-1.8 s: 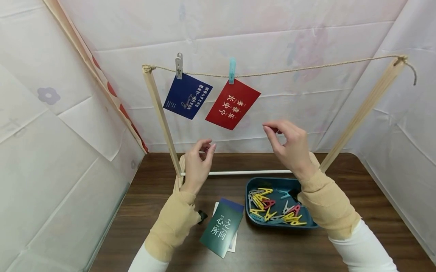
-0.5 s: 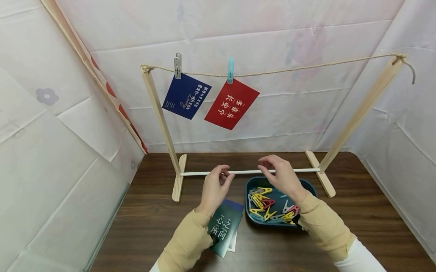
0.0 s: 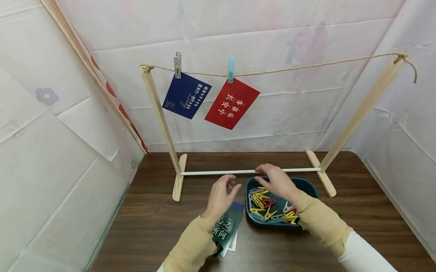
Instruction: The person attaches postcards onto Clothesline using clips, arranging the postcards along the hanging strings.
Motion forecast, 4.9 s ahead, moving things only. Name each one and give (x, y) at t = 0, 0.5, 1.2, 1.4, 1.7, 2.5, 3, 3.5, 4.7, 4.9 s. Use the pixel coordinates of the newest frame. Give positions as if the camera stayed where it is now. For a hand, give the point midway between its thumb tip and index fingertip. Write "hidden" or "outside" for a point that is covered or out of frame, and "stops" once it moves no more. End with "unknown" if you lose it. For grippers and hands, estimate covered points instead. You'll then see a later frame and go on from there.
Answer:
left hand: (233, 182) (239, 195) (241, 204) (242, 206) stops
right hand: (250, 177) (250, 184) (252, 189) (253, 190) (254, 192) (257, 197) (259, 198) (260, 199) (259, 193) (259, 193)

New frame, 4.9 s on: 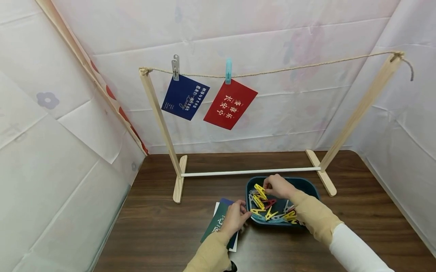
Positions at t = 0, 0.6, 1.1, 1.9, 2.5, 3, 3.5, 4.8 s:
yellow clothespin: (260, 191) (260, 190) (259, 194) (256, 201) (256, 205) (255, 205) (254, 204) (252, 202)
left hand: (243, 209) (243, 208) (241, 200) (245, 198) (245, 202) (244, 204) (242, 203) (240, 202)
right hand: (259, 193) (258, 193) (257, 196) (254, 203) stops

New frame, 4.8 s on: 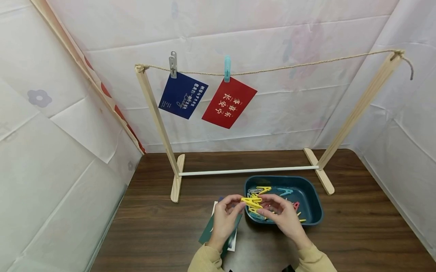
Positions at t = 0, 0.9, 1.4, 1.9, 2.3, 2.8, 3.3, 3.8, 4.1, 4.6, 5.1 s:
green postcard with white characters: (221, 230) (221, 230) (221, 230) (221, 230) (221, 230) (225, 227) (224, 228) (222, 227) (223, 226) (225, 225) (228, 216)
yellow clothespin: (251, 202) (254, 204) (255, 205) (258, 205) (259, 207) (260, 207) (261, 208) (263, 208) (266, 205) (271, 199) (278, 191)
left hand: (239, 202) (236, 203) (221, 205) (216, 214) (214, 221) (212, 224) (210, 225) (208, 221) (209, 219) (212, 218) (212, 211)
right hand: (254, 205) (256, 205) (258, 208) (260, 208) (261, 209) (263, 209) (263, 210) (264, 210) (268, 207) (275, 202) (282, 193)

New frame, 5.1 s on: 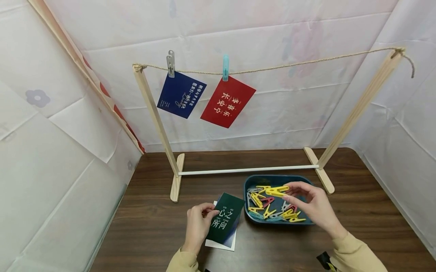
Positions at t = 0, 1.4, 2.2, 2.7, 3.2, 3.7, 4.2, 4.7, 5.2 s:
green postcard with white characters: (223, 218) (240, 187) (252, 178) (257, 166) (263, 156) (269, 148) (272, 137) (275, 127) (276, 117)
yellow clothespin: (277, 191) (286, 150) (291, 125) (289, 114) (287, 105) (284, 96) (284, 87) (284, 78) (284, 71)
left hand: (212, 211) (227, 184) (239, 175) (244, 162) (250, 151) (255, 144) (258, 133) (261, 121) (262, 111)
right hand: (281, 193) (288, 153) (293, 128) (290, 116) (286, 106) (282, 96) (281, 86) (282, 77) (283, 68)

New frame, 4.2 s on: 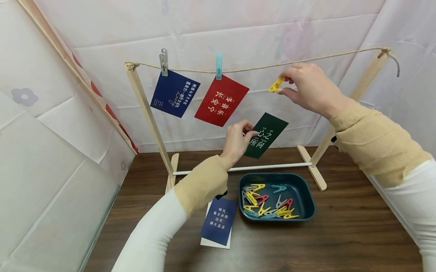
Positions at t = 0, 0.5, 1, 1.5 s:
green postcard with white characters: (265, 135) (269, 125) (270, 115) hidden
yellow clothespin: (277, 85) (276, 77) (277, 70) hidden
left hand: (251, 131) (255, 120) (256, 110) unknown
right hand: (274, 85) (274, 76) (275, 67) unknown

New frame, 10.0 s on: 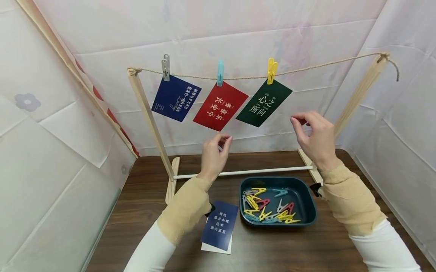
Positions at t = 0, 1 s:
left hand: (226, 139) (222, 172)
right hand: (287, 118) (280, 156)

